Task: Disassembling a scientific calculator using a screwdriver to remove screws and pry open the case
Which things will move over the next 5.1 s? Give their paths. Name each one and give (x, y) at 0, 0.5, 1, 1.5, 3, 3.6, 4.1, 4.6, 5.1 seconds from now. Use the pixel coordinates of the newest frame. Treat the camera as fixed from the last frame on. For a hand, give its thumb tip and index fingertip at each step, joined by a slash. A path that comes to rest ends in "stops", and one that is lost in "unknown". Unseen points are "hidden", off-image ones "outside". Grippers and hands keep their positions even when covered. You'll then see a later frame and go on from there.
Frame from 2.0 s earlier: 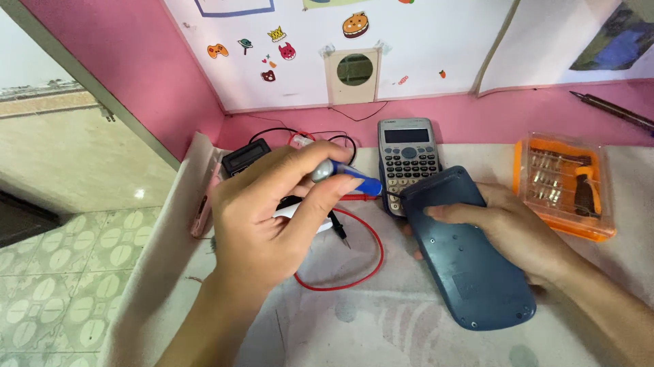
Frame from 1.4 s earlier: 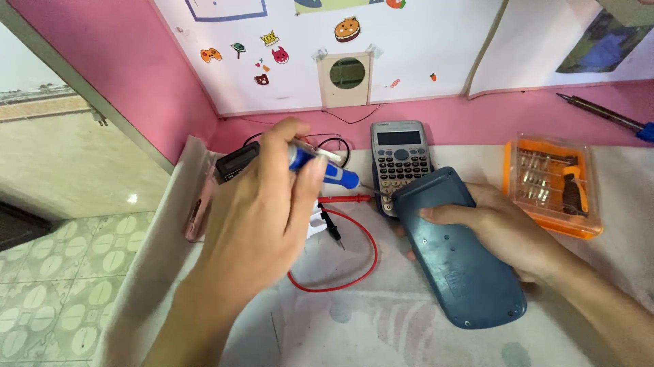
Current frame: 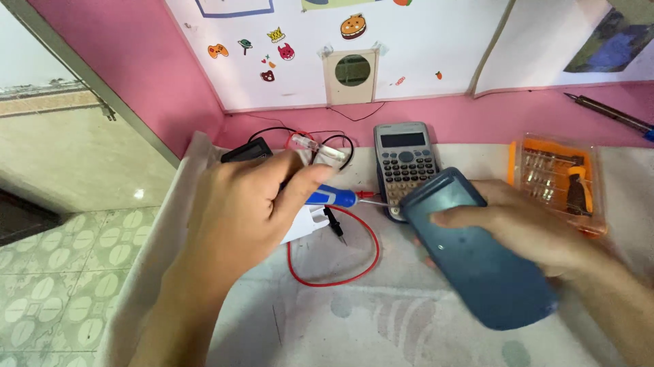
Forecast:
dark blue calculator: (477, 250) (499, 283) stops
blue and grey screwdriver: (331, 197) (349, 226) (363, 242) (377, 233) (365, 236) (360, 246) (348, 237) (335, 252) (316, 201)
left hand: (323, 168)/(275, 198) (396, 251)/(358, 220) (418, 264)/(396, 218) (391, 248)/(411, 182) (386, 225)/(379, 216) (371, 260)/(406, 203) (359, 253)/(372, 222) (357, 239)/(338, 217) (322, 173)/(291, 183)
right hand: (436, 224)/(420, 213) (436, 263)/(418, 255) (437, 263)/(421, 265) (430, 265)/(420, 264) (431, 265)/(412, 258) (435, 264)/(424, 263) (437, 267)/(428, 272) (436, 266)/(427, 269) (439, 263)/(425, 263)

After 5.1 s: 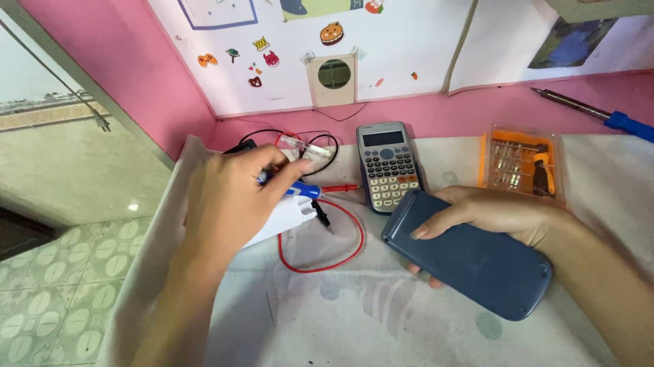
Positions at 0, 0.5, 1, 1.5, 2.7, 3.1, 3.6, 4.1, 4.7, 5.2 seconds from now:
dark blue calculator: (467, 255) (449, 263) (535, 213) (593, 170) (585, 171) (590, 168) (574, 177) (570, 183) (581, 198) (556, 231)
blue and grey screwdriver: (304, 191) (305, 196) (285, 200) stops
orange screwdriver bit case with clear lid: (521, 165) (521, 165) (521, 165) (531, 204) (534, 256) (524, 252) (470, 258) (572, 256) (443, 191) (443, 191)
silver scientific calculator: (389, 167) (389, 167) (389, 167) (389, 167) (389, 167) (389, 167) (389, 167) (389, 167) (381, 146) (376, 146)
left hand: (307, 163)/(280, 174) (314, 207)/(310, 194) (407, 200)/(407, 182) (487, 201)/(534, 177) (549, 307)/(530, 213) (503, 283)/(506, 177) (375, 260)/(359, 194) (489, 275)/(480, 175) (461, 195)/(443, 158) (458, 186)/(465, 164)
right hand: (415, 238)/(405, 241) (399, 240)/(384, 236) (484, 175)/(454, 174) (555, 122)/(520, 133) (551, 124)/(509, 130) (556, 120)/(521, 126) (538, 130)/(495, 134) (531, 135)/(492, 144) (528, 153)/(496, 161) (505, 191)/(471, 200)

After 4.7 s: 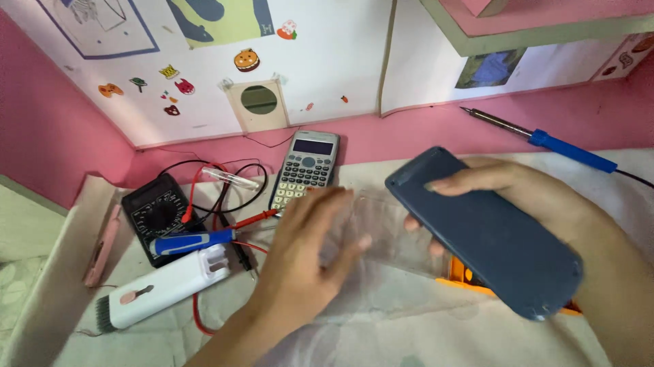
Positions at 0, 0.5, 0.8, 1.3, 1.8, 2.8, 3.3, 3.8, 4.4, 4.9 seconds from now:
dark blue calculator: (483, 233) (463, 269) (460, 272) (469, 270) (507, 236) (465, 272) (456, 281) (455, 281) (427, 288) (409, 304)
blue and grey screwdriver: (202, 241) (202, 241) (202, 241) (202, 241) (202, 241) (203, 237) (203, 236) (213, 238) (305, 266) (256, 198)
left hand: (365, 238)/(351, 195) (358, 230)/(364, 206) (372, 239)/(378, 218) (376, 239)/(377, 235) (381, 227)/(382, 222) (256, 184)/(260, 181) (241, 231)/(236, 206) (212, 250)/(227, 232) (299, 222)/(343, 218) (292, 215)/(318, 223)
right hand: (432, 189)/(409, 193) (413, 228)/(389, 234) (406, 238)/(382, 243) (412, 242)/(388, 247) (458, 198)/(438, 206) (423, 224)/(402, 226) (407, 235)/(389, 233) (404, 239)/(384, 236) (393, 250)/(362, 232) (372, 279)/(350, 263)

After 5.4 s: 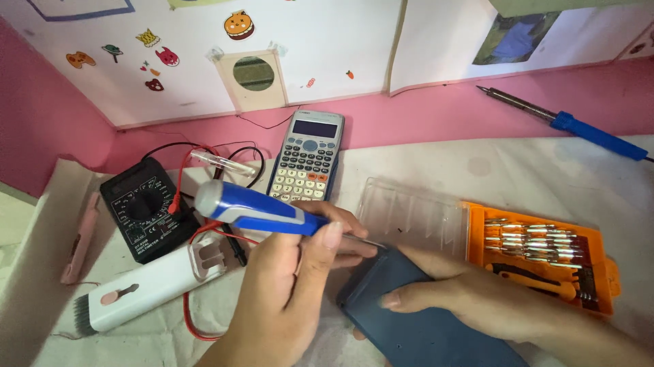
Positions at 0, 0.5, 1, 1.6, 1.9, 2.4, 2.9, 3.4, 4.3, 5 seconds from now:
blue and grey screwdriver: (281, 217) (290, 221) (295, 226) (297, 220) (372, 277) (330, 222) (362, 236) (337, 231) (306, 234) (320, 186)
left hand: (330, 226)/(352, 230) (338, 233)/(356, 234) (347, 240)/(358, 237) (350, 237)/(358, 232) (398, 283)/(394, 257) (373, 248)/(387, 246) (391, 253)/(379, 244) (398, 247)/(372, 255) (402, 250)/(346, 265) (373, 223)/(394, 227)
right hand: (387, 301)/(348, 242) (386, 302)/(352, 240) (385, 302)/(351, 238) (388, 303)/(349, 229) (386, 304)/(362, 276) (380, 299)/(344, 238) (386, 302)/(357, 267) (383, 298)/(350, 261) stops

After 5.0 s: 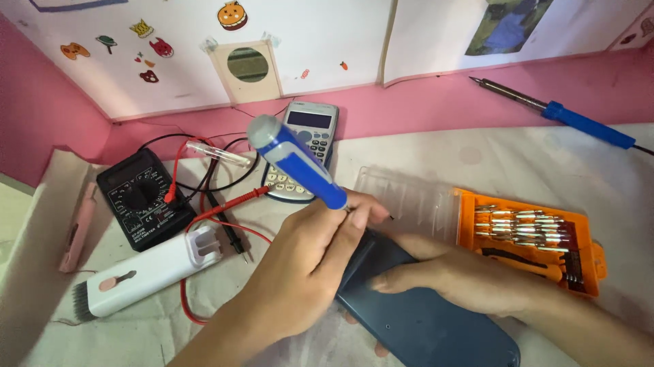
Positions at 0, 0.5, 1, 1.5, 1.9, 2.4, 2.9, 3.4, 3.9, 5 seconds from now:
dark blue calculator: (425, 308) (426, 313) (429, 327) (428, 329) (423, 329) (422, 325) (424, 332) (422, 333) (418, 331) (419, 322)
blue and grey screwdriver: (309, 175) (326, 197) (340, 188) (317, 212) (309, 186) (294, 180) (311, 190) (332, 236) (289, 224) (310, 307)
left hand: (361, 212)/(383, 216) (379, 229)/(374, 231) (390, 236)/(363, 241) (396, 238)/(333, 255) (388, 238)/(380, 243) (354, 230)/(376, 233) (371, 241)/(372, 239) (379, 236)/(357, 243) (375, 238)/(350, 256) (328, 217)/(316, 222)
right hand: (372, 286)/(340, 247) (372, 286)/(341, 255) (373, 274)/(350, 262) (369, 270)/(345, 279) (369, 273)/(345, 276) (371, 270)/(339, 242) (368, 271)/(335, 248) (367, 275)/(347, 268) (366, 272)/(340, 241) (369, 268)/(345, 273)

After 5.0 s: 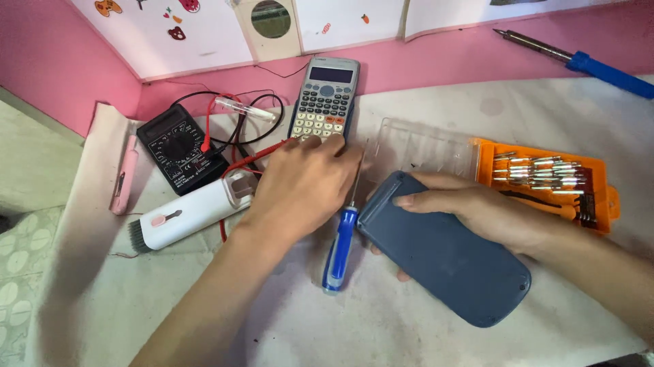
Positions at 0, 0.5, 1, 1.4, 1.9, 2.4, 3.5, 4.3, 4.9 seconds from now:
dark blue calculator: (443, 249) (443, 257) (448, 262) (445, 263) (438, 249) (416, 274) (409, 268) stops
blue and grey screwdriver: (342, 239) (342, 239) (334, 242) (328, 244) (320, 248) (296, 107) (364, 137) (358, 156) (365, 155)
left hand: (357, 160)/(345, 167) (396, 178)/(405, 171) (386, 184)/(406, 168) (383, 188)/(405, 177) (293, 240)/(340, 248) (307, 130)/(314, 106) (371, 176)/(368, 127) (382, 205)/(381, 159) (369, 208)/(383, 179)
right hand: (398, 202)/(374, 211) (398, 209)/(377, 195) (398, 210)/(378, 210) (400, 213)/(378, 210) (392, 213)/(371, 206) (375, 255)/(356, 215) (352, 206)/(352, 178) (366, 208)/(368, 214) (362, 207)/(351, 205)

